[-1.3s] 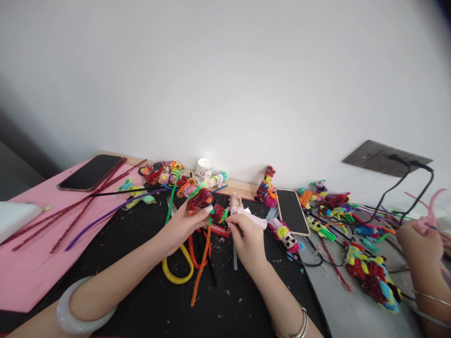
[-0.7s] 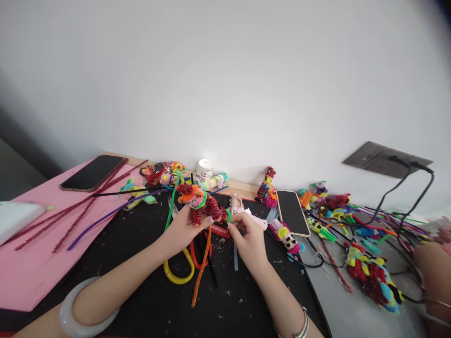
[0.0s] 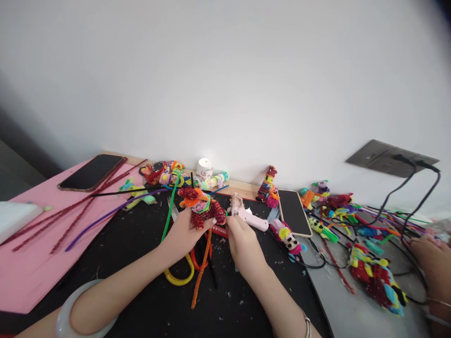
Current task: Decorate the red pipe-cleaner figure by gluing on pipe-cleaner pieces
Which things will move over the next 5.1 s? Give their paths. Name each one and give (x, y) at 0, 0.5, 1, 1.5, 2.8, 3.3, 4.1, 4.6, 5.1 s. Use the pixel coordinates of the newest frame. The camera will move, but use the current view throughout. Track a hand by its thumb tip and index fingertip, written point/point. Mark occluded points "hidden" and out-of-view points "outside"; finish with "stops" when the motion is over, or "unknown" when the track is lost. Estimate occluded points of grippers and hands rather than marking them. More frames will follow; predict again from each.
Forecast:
red pipe-cleaner figure: (204, 207) (202, 205) (199, 204) (198, 206) (196, 204) (198, 203) (198, 202) (198, 201) (195, 217)
left hand: (217, 220)/(213, 208) (216, 212)/(210, 200) (217, 213)/(209, 202) (218, 219)/(211, 208) (220, 216)/(219, 204) (220, 217)/(221, 203) (218, 215)/(221, 203) (219, 216)/(221, 206) (219, 229)/(212, 214)
right hand: (229, 225)/(220, 229) (230, 225)/(222, 225) (228, 226)/(217, 227) (224, 229)/(214, 230) (231, 227)/(224, 233) (232, 225)/(227, 232) (234, 225)/(227, 230) (234, 226)/(225, 229) (234, 228)/(232, 225)

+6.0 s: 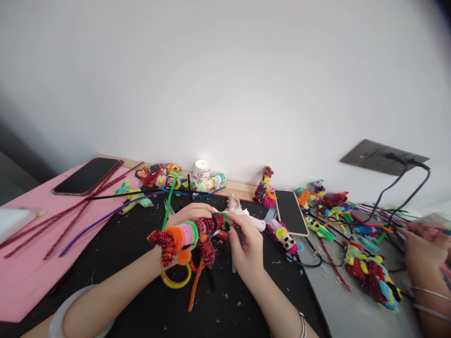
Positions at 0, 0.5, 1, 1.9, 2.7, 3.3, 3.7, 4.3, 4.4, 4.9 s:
red pipe-cleaner figure: (194, 233) (197, 226) (197, 218) (196, 207) (195, 206) (195, 206) (192, 204) (192, 209) stops
right hand: (232, 227)/(224, 217) (231, 225)/(225, 217) (229, 225)/(225, 219) (228, 224)/(220, 220) (227, 225)/(220, 217) (227, 226)/(222, 218) (225, 228)/(223, 227) (220, 229)/(214, 233) stops

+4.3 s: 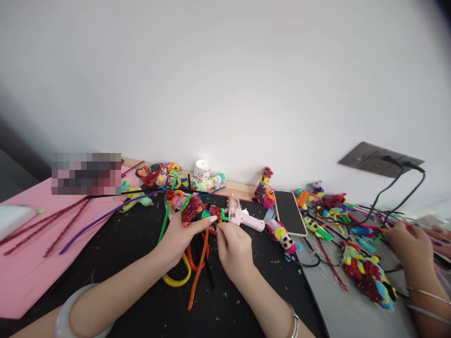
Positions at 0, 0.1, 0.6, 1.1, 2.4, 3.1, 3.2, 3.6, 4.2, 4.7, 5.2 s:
red pipe-cleaner figure: (193, 207) (193, 208) (194, 207) (195, 207) (198, 205) (204, 210) (205, 211) (199, 206) (185, 195) (195, 201) (196, 201)
left hand: (213, 218)/(210, 208) (214, 218)/(210, 208) (215, 218)/(211, 209) (215, 219)/(211, 209) (210, 216)/(210, 212) (211, 222)/(216, 218) (212, 224)/(216, 218) (208, 217)/(211, 216) (183, 189)/(192, 197) (198, 203)/(202, 208) (207, 206)/(208, 208)
right hand: (220, 228)/(214, 231) (222, 228)/(215, 233) (222, 229)/(216, 233) (222, 228)/(216, 230) (239, 217)/(235, 218) (225, 222)/(222, 223) (225, 222)/(223, 225) (228, 219)/(228, 225) (239, 215)/(239, 219) (231, 218)/(229, 216) (230, 219)/(228, 220)

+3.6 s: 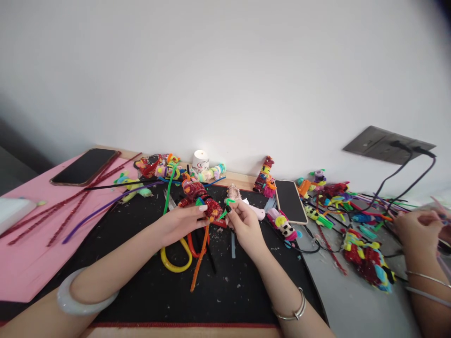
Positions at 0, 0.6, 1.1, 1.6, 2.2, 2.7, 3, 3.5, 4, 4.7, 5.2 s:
red pipe-cleaner figure: (198, 195) (182, 184) (193, 190) (194, 191) (205, 201) (206, 201) (206, 200) (207, 202) (207, 203) (193, 198) (200, 204)
short green and black pipe-cleaner piece: (226, 210) (230, 207) (222, 210) (224, 209) (223, 217) (223, 219) (220, 225) (220, 228) (220, 225) (218, 199) (229, 209)
left hand: (207, 206)/(210, 205) (181, 179)/(190, 186) (196, 192)/(201, 198) (205, 195)/(207, 197) (209, 209)/(213, 210) (210, 208)/(214, 218) (209, 205)/(218, 221) (211, 210)/(214, 219) (213, 213)/(216, 215) (213, 205)/(214, 200) (219, 219)/(216, 214)
right hand: (227, 208)/(228, 214) (239, 204)/(239, 209) (230, 208)/(229, 205) (230, 208)/(228, 210) (227, 212)/(228, 219) (228, 214)/(232, 218) (227, 215)/(231, 218) (229, 216)/(231, 220) (226, 214)/(227, 216) (216, 219)/(216, 219) (229, 211)/(229, 202)

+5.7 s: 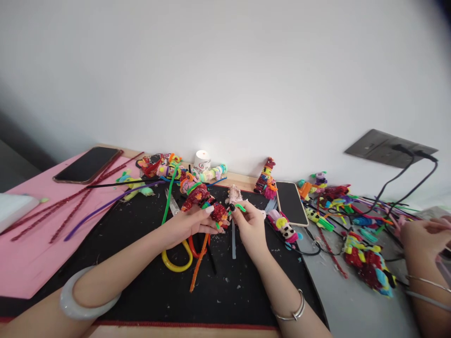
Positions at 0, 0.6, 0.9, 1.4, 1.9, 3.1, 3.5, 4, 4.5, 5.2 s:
red pipe-cleaner figure: (202, 200) (205, 200) (206, 200) (205, 199) (201, 197) (196, 197) (194, 200) (194, 200) (192, 203) (190, 204)
short green and black pipe-cleaner piece: (232, 212) (230, 215) (228, 216) (228, 216) (225, 209) (222, 201) stops
left hand: (214, 207)/(223, 213) (215, 206)/(220, 213) (215, 207)/(220, 211) (217, 209)/(220, 203) (217, 207)/(219, 202) (216, 205)/(215, 200) (217, 211)/(216, 206) (219, 213)/(220, 203) unknown
right hand: (232, 207)/(231, 212) (229, 211)/(230, 224) (228, 211)/(228, 223) (229, 215)/(230, 227) (230, 220)/(229, 215) (227, 215)/(222, 222) (227, 213)/(226, 220) (227, 216)/(224, 221) (227, 215)/(226, 221) (224, 214)/(222, 220)

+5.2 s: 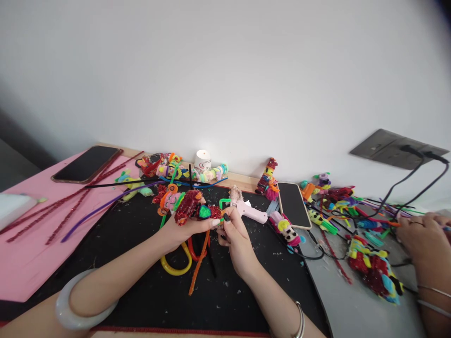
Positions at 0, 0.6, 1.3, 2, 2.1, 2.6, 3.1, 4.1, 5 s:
red pipe-cleaner figure: (189, 206) (191, 207) (189, 206) (179, 197) (178, 196) (175, 195) (176, 195) (179, 198) (180, 198)
short green and black pipe-cleaner piece: (222, 204) (221, 205) (217, 196) (211, 197) stops
right hand: (224, 217)/(222, 223) (226, 224)/(222, 231) (226, 223)/(221, 230) (248, 215)/(247, 199) (247, 217)/(245, 201) (237, 215)/(236, 204) (234, 216)/(234, 208) (236, 215)/(237, 209) (237, 213)/(235, 204)

